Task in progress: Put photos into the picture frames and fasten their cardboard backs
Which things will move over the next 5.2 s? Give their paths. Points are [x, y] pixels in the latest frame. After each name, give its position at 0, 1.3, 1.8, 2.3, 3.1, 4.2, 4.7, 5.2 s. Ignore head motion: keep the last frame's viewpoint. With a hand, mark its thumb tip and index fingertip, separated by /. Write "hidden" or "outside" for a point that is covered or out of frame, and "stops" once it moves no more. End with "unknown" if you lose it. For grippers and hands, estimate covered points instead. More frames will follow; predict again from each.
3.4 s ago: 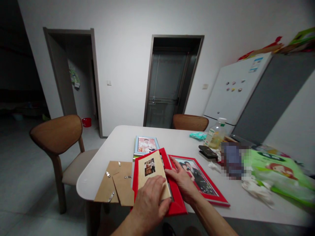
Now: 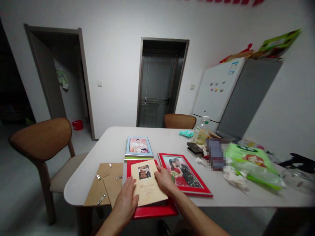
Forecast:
brown cardboard frame back: [106, 184] [108, 182] [132, 176] [148, 183] [148, 185] [147, 185] [146, 182] [148, 181]
left hand: [136, 197]/[136, 181] [98, 200]/[99, 188] [127, 195]/[127, 180] [143, 206]/[144, 193] [147, 219]/[147, 194] [146, 221]/[144, 197] [140, 218]/[142, 193] [139, 218]/[142, 195]

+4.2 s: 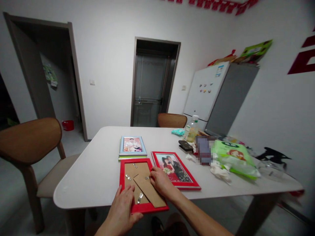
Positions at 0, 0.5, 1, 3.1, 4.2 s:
left hand: [140, 218]/[138, 194] [134, 215]/[136, 191] [133, 215]/[136, 193] [133, 212]/[135, 192] [139, 224]/[138, 193]
right hand: [152, 178]/[150, 181] [139, 200]/[137, 202] [135, 200]/[134, 202] [128, 179]/[127, 181] [136, 159]/[137, 163]

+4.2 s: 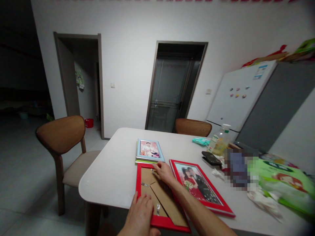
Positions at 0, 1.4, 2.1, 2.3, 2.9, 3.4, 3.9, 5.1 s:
red picture frame: [158, 195] [198, 180] stops
light blue picture frame: [150, 149] [150, 149] [151, 153] [151, 157] [158, 186] [153, 192] [153, 193] [151, 189]
pink wedding photo with cream back: [150, 149] [150, 149] [151, 152] [152, 155] hidden hidden hidden hidden
brown cardboard frame back: hidden hidden hidden hidden [162, 187] [154, 191] [154, 191] [151, 188]
left hand: outside/[157, 202] [188, 192]/[184, 177] [151, 170]/[148, 169] [151, 167]/[151, 167] [155, 211]/[167, 196] [154, 223]/[166, 212] [145, 229]/[148, 214] [145, 224]/[147, 212]
right hand: [155, 164]/[155, 168] [209, 177]/[207, 173] [154, 167]/[151, 162] [153, 173]/[150, 166] [175, 176]/[168, 169] [170, 194]/[164, 189] unknown

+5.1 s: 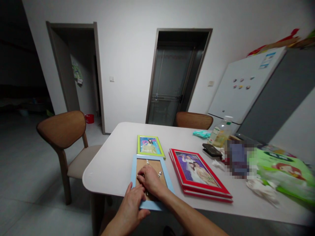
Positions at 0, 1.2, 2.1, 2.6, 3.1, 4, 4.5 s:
light blue picture frame: [152, 180] [158, 185] [156, 181] [157, 178] [155, 183] stops
pink wedding photo with cream back: hidden hidden [156, 179] [149, 164] [131, 179] [145, 172] [154, 180]
brown cardboard frame back: [152, 179] [154, 174] [116, 178] [113, 178] stops
left hand: [146, 212]/[148, 201] [145, 189]/[140, 173] [117, 178]/[116, 168] [145, 179]/[148, 165] [120, 190]/[119, 185] [138, 174]/[138, 168] [147, 207]/[149, 188]
right hand: [140, 174]/[139, 176] [155, 180]/[152, 173] [169, 170]/[169, 158] [168, 170]/[168, 158] [167, 177]/[166, 174] [154, 169]/[157, 160] [164, 171]/[161, 162]

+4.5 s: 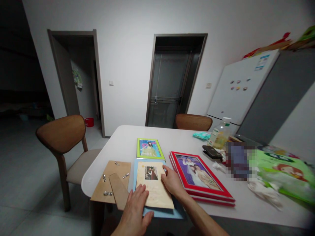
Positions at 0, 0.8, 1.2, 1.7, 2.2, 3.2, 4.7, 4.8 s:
brown cardboard frame back: [113, 182] [113, 182] [114, 181] [113, 176] [151, 183] [155, 183] [151, 183] [150, 183]
left hand: [148, 212]/[149, 192] [151, 215]/[152, 200] [105, 202]/[109, 185] [107, 192]/[109, 177] [148, 207]/[150, 191] [146, 214]/[148, 193] [151, 220]/[146, 208] [151, 220]/[147, 207]
right hand: [165, 175]/[161, 165] [159, 177]/[158, 174] [123, 192]/[125, 180] [115, 190]/[118, 171] [163, 198]/[157, 188] [163, 183]/[161, 182] [140, 188]/[141, 191] [141, 188]/[141, 190]

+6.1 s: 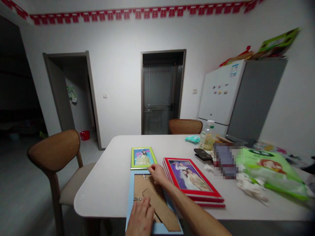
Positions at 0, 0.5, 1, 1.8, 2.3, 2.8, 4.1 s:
light blue picture frame: [152, 200] [148, 200] [143, 203] [141, 176] [192, 172] [186, 173] [186, 175]
pink wedding photo with cream back: hidden hidden hidden hidden [192, 171] [186, 172] [185, 174]
brown cardboard frame back: [151, 199] [147, 198] [143, 202] [139, 177] hidden hidden hidden
lime green picture frame: [143, 157] [143, 157] [143, 157] [143, 157] [143, 157] [144, 158] [137, 185]
left hand: outside/[153, 215] [148, 234]/[155, 210] outside/[156, 219] [145, 185]/[143, 180] [176, 187]/[174, 173] [156, 173]/[152, 164] [128, 195]/[118, 181]
right hand: [149, 168]/[150, 172] [154, 176]/[152, 177] [138, 178]/[140, 179] [160, 175]/[157, 174] [200, 165]/[198, 159] [185, 165]/[182, 160] [141, 194]/[138, 183]

